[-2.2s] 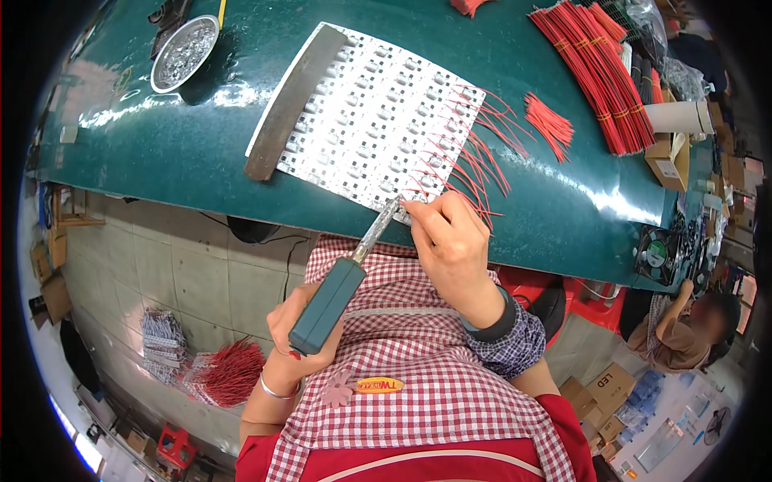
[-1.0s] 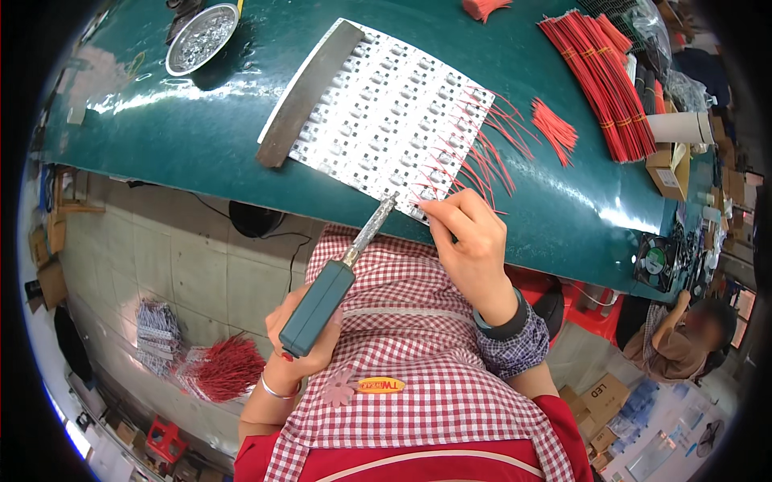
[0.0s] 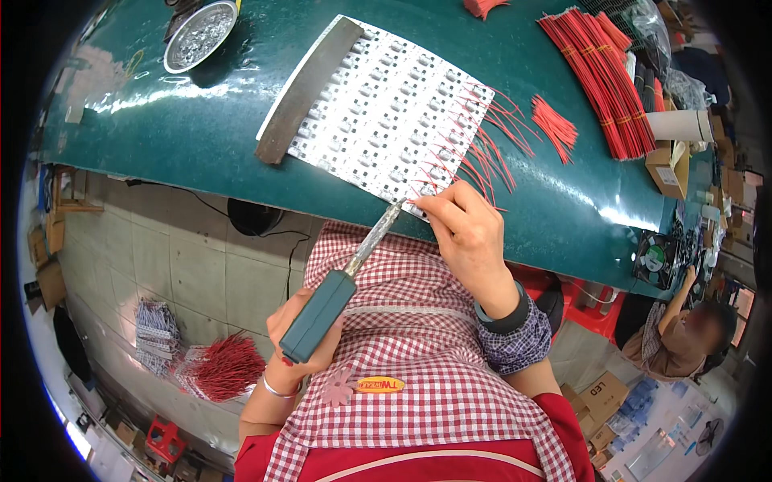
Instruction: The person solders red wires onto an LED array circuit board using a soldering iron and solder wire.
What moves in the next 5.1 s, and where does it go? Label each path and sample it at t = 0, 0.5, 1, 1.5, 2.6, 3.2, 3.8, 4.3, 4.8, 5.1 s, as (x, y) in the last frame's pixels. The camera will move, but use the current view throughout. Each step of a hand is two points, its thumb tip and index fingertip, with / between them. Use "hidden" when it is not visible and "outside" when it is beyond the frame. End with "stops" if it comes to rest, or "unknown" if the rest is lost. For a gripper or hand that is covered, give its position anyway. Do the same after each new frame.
green soldering gun: (332, 292) (326, 288) (335, 286) (331, 291) (300, 231) (52, 256) (192, 175) (242, 157) (280, 151) (334, 154)
few short red wires: (417, 201) (410, 211) (409, 213) (408, 214) (411, 226) stops
small bunch of short red wires: hidden hidden hidden hidden (544, 124) (543, 131) (554, 132) (521, 91) (510, 75) (446, 85)
left hand: (333, 315)/(331, 303) (331, 317)/(328, 301) (334, 316)/(332, 303) (333, 317)/(330, 305) (313, 265)/(306, 232) (94, 265)/(83, 238) (233, 212)/(221, 181) (278, 192)/(259, 164) (316, 192)/(296, 155) (348, 201)/(336, 159)
right hand: (429, 211)/(423, 202) (420, 220)/(419, 213) (417, 220)/(416, 214) (416, 222)/(414, 217) (542, 142)/(549, 137) (544, 152)/(548, 140) (557, 145)/(558, 139) (536, 108)/(537, 104) (532, 93)/(520, 74) (466, 99)/(454, 77)

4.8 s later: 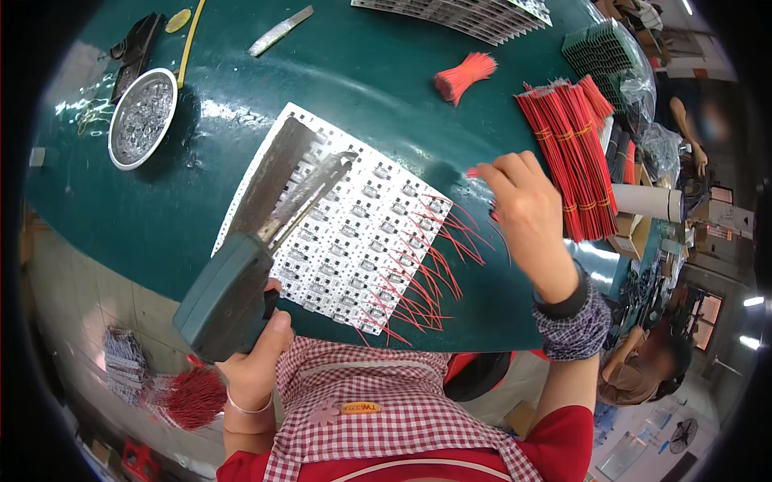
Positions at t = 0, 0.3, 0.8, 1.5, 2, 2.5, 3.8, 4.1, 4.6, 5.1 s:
green soldering gun: (239, 274) (290, 268) (319, 266) (327, 263) (314, 269) (312, 270) (314, 271) (325, 264) (311, 273) (300, 275)
small bunch of short red wires: (475, 174) (405, 186) (404, 186) (404, 186) (402, 186) (398, 196) (392, 197) (393, 196) (392, 196) (398, 204)
left hand: (278, 315)/(255, 277) (306, 315)/(293, 276) (328, 305)/(322, 288) (332, 301)/(326, 287) (324, 306)/(316, 287) (322, 311)/(313, 290) (321, 308)/(315, 291) (327, 303)/(324, 290) (321, 312)/(315, 295) (316, 314)/(305, 294)
right hand: (495, 194)/(486, 175) (424, 199)/(413, 181) (428, 206)/(417, 182) (427, 206)/(415, 182) (425, 206)/(415, 182) (418, 219)/(409, 194) (413, 220)/(404, 194) (410, 221)/(403, 192) (414, 218)/(403, 195) (418, 216)/(409, 199)

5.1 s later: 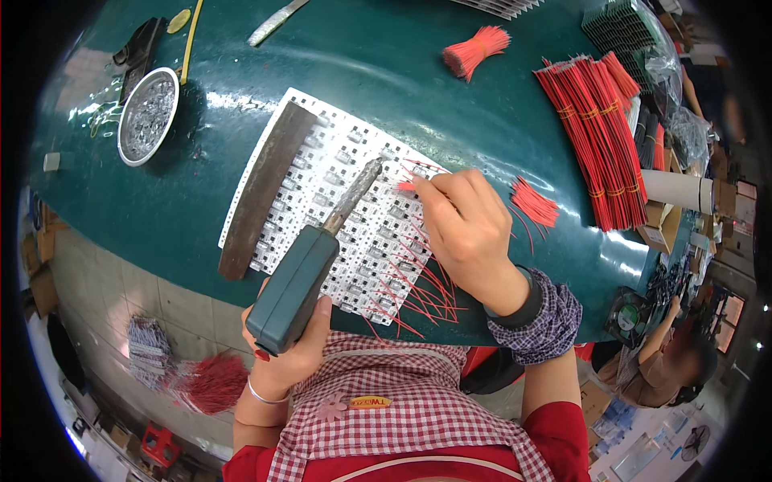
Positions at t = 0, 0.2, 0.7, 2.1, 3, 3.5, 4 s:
green soldering gun: (308, 263) (311, 266) (324, 264) (319, 270) (315, 271) (318, 270) (307, 272)
small bunch of short red wires: (408, 187) (402, 188) (400, 187) (395, 192) (394, 192) (396, 195) (466, 246)
left hand: (323, 303)/(312, 282) (323, 305)/(313, 286) (330, 302)/(324, 290) (326, 309)/(321, 294) (324, 307)/(319, 297) (325, 306)/(320, 294) (318, 313)/(310, 295)
right hand: (431, 199)/(419, 181) (428, 199)/(416, 184) (425, 201)/(410, 182) (406, 210)/(407, 197) (409, 210)/(401, 193) (411, 215)/(406, 199) (481, 260)/(477, 242)

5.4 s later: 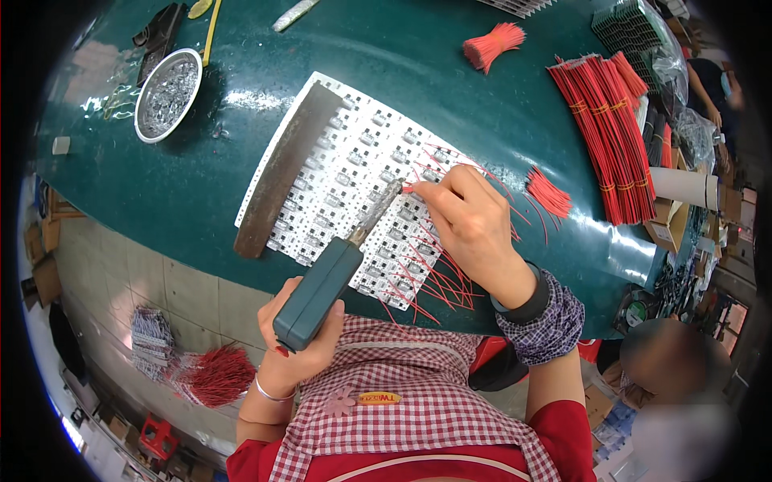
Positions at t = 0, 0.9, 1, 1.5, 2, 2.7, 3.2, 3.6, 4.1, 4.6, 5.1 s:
green soldering gun: (333, 269) (335, 256) (335, 256) (336, 263) (321, 267) (326, 267) (330, 268) (319, 268) (133, 290) (84, 314) (303, 278)
small bunch of short red wires: (410, 189) (424, 198) (419, 199) (410, 198) (404, 197) (405, 198) (404, 199) (406, 193) (482, 237) (421, 215) (411, 206)
left hand: (337, 305)/(331, 294) (348, 296)/(332, 270) (349, 296)/(332, 268) (345, 299)/(326, 271) (337, 304)/(323, 283) (334, 301)/(325, 282) (334, 298)/(326, 288) (332, 301)/(319, 282) (146, 325)/(115, 313) (141, 303)/(108, 279) (319, 309)/(311, 296)
right hand: (433, 201)/(424, 190) (442, 207)/(437, 199) (433, 210)/(429, 202) (425, 209)/(417, 200) (420, 213)/(411, 200) (418, 212)/(415, 201) (417, 214)/(413, 203) (419, 212)/(412, 201) (495, 246)/(493, 238) (430, 224)/(421, 215) (428, 218)/(418, 208)

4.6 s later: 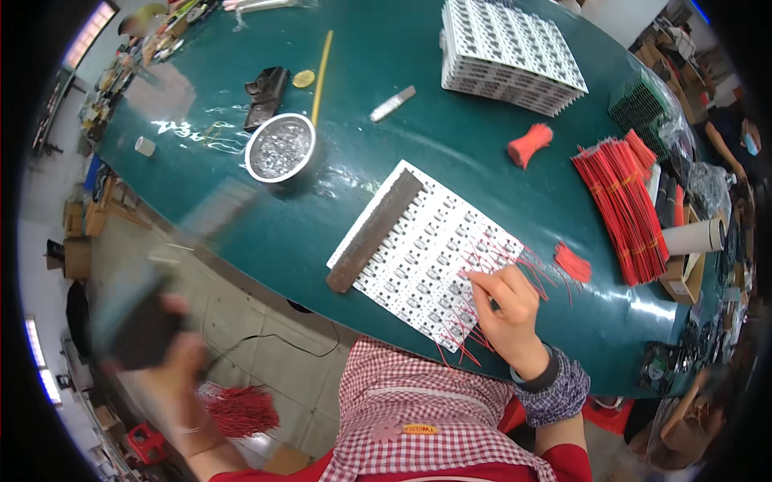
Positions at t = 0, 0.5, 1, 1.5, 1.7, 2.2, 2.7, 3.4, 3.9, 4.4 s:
green soldering gun: (147, 301) (365, 321) (376, 321) (378, 324) (367, 329) (366, 329) (373, 331) (363, 336) (366, 334) (361, 339)
small bunch of short red wires: (466, 275) (458, 269) (452, 268) (451, 268) (451, 268) (446, 275) stops
left hand: (213, 312)/(181, 283) (374, 349)/(370, 336) (381, 347)/(377, 334) (378, 349)/(374, 337) (374, 351)/(370, 339) (372, 354)/(368, 339) (375, 355)/(369, 340) (371, 358)/(367, 345) (369, 360)/(365, 343) (365, 363)/(361, 345)
right hand: (472, 283)/(466, 274) (470, 280)/(463, 270) (469, 276)/(461, 268) (470, 277)/(461, 268) (469, 277)/(460, 268) (459, 285)/(454, 278) (452, 287)/(451, 281) (453, 287)/(451, 280) (455, 286)/(450, 277) (460, 293)/(451, 281)

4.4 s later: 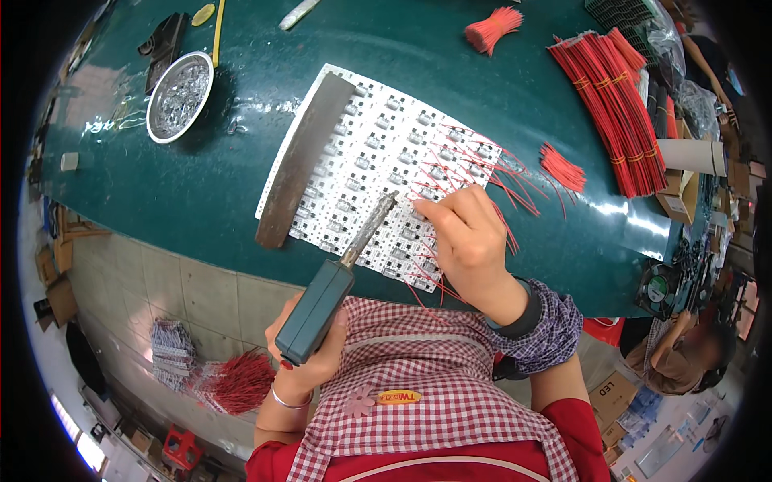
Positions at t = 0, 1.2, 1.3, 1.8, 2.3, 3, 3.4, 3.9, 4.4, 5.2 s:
green soldering gun: (327, 289) (325, 294) (313, 294) (309, 285) (320, 288) (322, 287) (317, 295) (329, 295) (335, 294) (324, 301)
small bunch of short red wires: hidden hidden hidden (554, 170) (557, 169) (555, 174) (407, 218) (403, 215) (404, 215) (410, 222)
left hand: (337, 317)/(328, 297) (337, 318)/(328, 303) (330, 317)/(319, 299) (324, 309)/(313, 285) (335, 309)/(324, 294) (337, 308)/(325, 292) (334, 318)/(323, 301) (339, 322)/(330, 307) (337, 322)/(331, 311) (336, 324)/(326, 308)
right hand: (437, 218)/(422, 205) (443, 222)/(430, 207) (449, 222)/(439, 211) (551, 178)/(560, 170) (562, 175)/(565, 172) (555, 187)/(559, 180) (420, 234)/(416, 220) (419, 231)/(408, 217) (415, 233)/(410, 219) (426, 240)/(418, 227)

